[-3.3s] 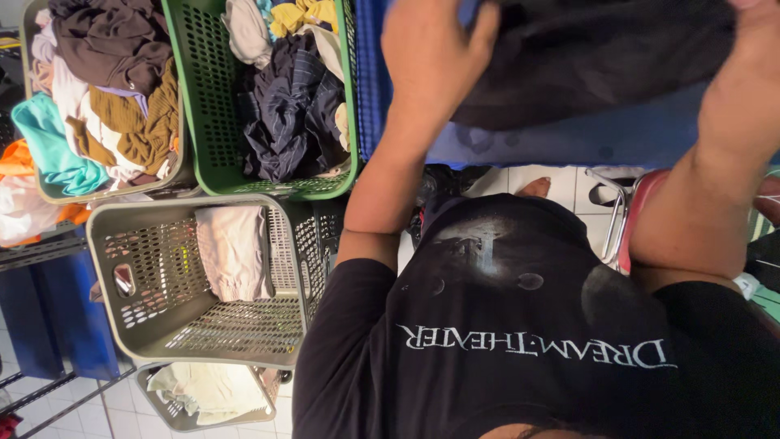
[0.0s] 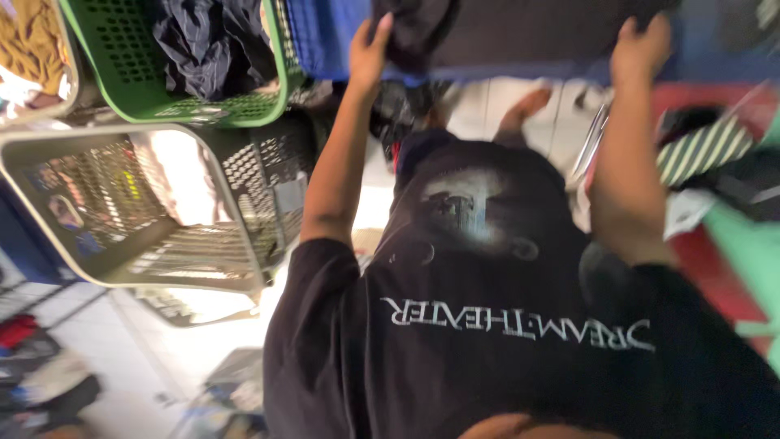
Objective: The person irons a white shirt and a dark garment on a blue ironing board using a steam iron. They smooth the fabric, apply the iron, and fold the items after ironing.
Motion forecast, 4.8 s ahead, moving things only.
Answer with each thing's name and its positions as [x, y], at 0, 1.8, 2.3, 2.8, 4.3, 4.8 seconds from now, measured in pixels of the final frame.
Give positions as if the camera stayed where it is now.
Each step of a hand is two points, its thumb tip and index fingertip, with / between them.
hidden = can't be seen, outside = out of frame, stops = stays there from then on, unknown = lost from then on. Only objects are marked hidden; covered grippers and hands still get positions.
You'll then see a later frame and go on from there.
dark garment: [518, 27] outside outside outside [516, 21] [522, 7]
left hand: [387, 17]/[382, 18] [394, 68]/[379, 69] [399, 58]/[378, 42] [409, 44]/[388, 21] outside outside

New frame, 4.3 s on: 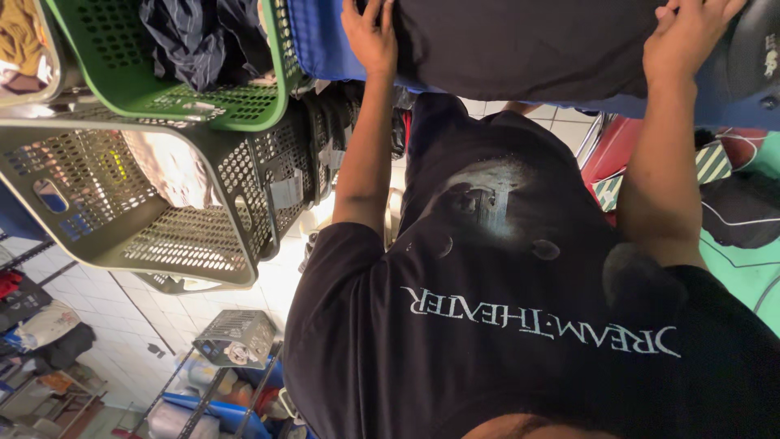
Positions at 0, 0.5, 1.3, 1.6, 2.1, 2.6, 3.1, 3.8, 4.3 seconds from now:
dark garment: [522, 46] [516, 36] [513, 30] [507, 37] [500, 26] [498, 18] [528, 9] [535, 20] [515, 17]
steam iron with wooden handle: [758, 51] [758, 51] [758, 51] [758, 51] [758, 51] [758, 51] [758, 51] [637, 36] [490, 47]
left hand: outside outside [446, 51]/[455, 28] [488, 95]/[476, 62] [464, 65]/[474, 49] [450, 97]/[467, 55] [465, 93]/[465, 59] [430, 21]/outside [404, 121]/[398, 114]
right hand: [669, 12]/[674, 5] [679, 17]/[684, 8] [628, 54]/[675, 22] [636, 65]/[666, 14] [578, 48]/[586, 15] [578, 56]/[605, 7] unknown

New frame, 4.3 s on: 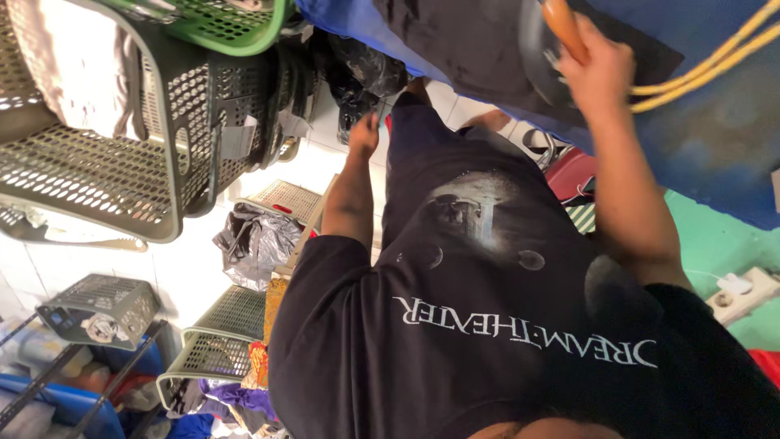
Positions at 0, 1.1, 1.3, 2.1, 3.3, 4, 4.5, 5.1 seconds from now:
dark garment: [500, 43] [500, 43] [500, 43] [503, 46] [498, 52] [497, 49] [496, 58] [506, 35]
steam iron with wooden handle: [557, 43] [732, 128] [741, 140] [753, 159] stops
left hand: [381, 106]/[375, 97] [365, 93]/[363, 85] [363, 66]/[355, 40] [431, 90]/[446, 68] [457, 49]/[452, 36] [458, 55]/[462, 32] [477, 54]/[480, 21] [479, 46]/[490, 22]
right hand: [565, 52]/[573, 13] [675, 125]/[699, 114] [677, 119]/[710, 110] [587, 130]/[596, 119] [584, 131]/[610, 118] [591, 118]/[622, 107] [601, 115]/[640, 103] [600, 106]/[633, 96]

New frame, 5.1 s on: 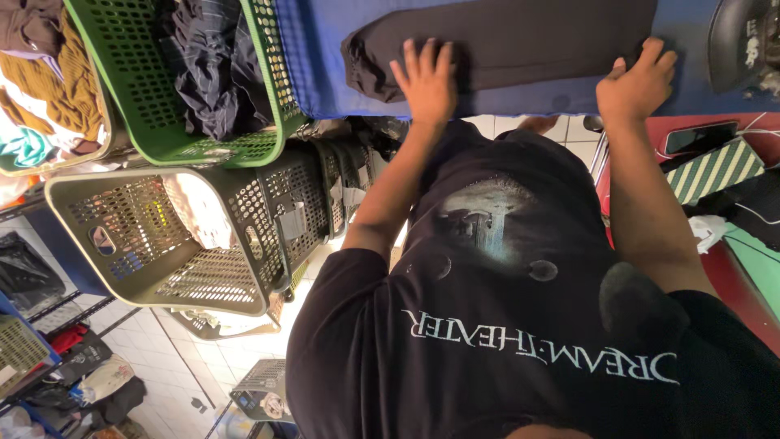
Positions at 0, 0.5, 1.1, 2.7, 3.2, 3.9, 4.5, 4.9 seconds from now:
dark garment: [502, 43] [493, 57] [496, 56] [500, 76] [524, 84] [511, 50] [507, 71] [498, 70]
left hand: [457, 70]/[456, 46] [575, 110]/[606, 75] [478, 96]/[491, 65] [406, 58]/[395, 37] [433, 119]/[441, 101] [448, 86]/[448, 65] [458, 87]/[442, 50] [460, 86]/[426, 31]
right hand: [618, 61]/[651, 35] [618, 56]/[656, 27] [591, 54]/[626, 11] unknown

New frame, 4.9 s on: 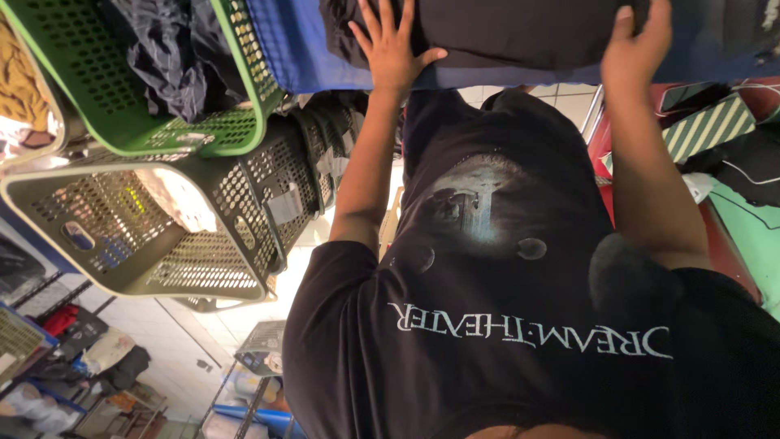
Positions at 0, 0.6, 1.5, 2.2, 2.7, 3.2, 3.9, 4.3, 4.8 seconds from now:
dark garment: [487, 32] [467, 22] [458, 23] [462, 22] [462, 15] [563, 15] outside [524, 1] outside
left hand: [446, 51]/outside [453, 51]/outside [452, 47]/outside [450, 49]/outside [450, 45]/outside [498, 16]/outside [452, 10]/outside [482, 34]/outside [443, 17]/outside
right hand: [627, 7]/outside [527, 28]/outside [521, 26]/outside [545, 39]/outside outside unknown

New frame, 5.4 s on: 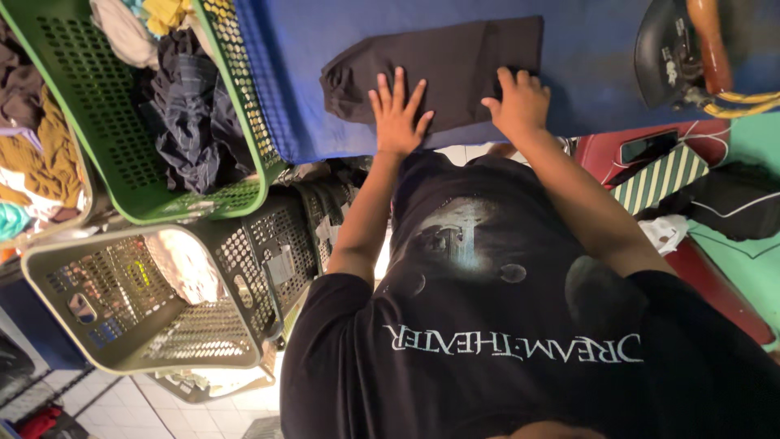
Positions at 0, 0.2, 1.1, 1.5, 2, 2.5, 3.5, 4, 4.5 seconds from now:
dark garment: [436, 76] [426, 81] [455, 75] [470, 67] [471, 65] [470, 65] [472, 64] [461, 61] [441, 66]
left hand: [433, 110]/[422, 78] [362, 83]/[340, 61] [382, 77]/[368, 49] [406, 127]/[410, 106] [412, 127]/[419, 116] [418, 110]/[413, 101] [425, 99]/[407, 92] stops
right hand: [483, 99]/[500, 67] [498, 91]/[503, 62] [503, 78]/[516, 36] [524, 77]/[535, 48] [439, 132]/[427, 104] [449, 110]/[443, 78] [578, 56]/[606, 47] [561, 53]/[574, 42] [487, 89]/[492, 57]

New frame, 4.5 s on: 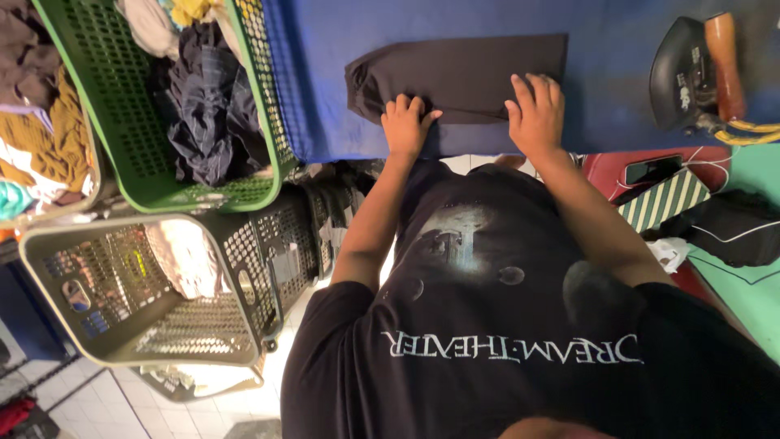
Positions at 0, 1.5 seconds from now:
right hand: [503, 104]/[510, 74] [513, 79]/[514, 59]

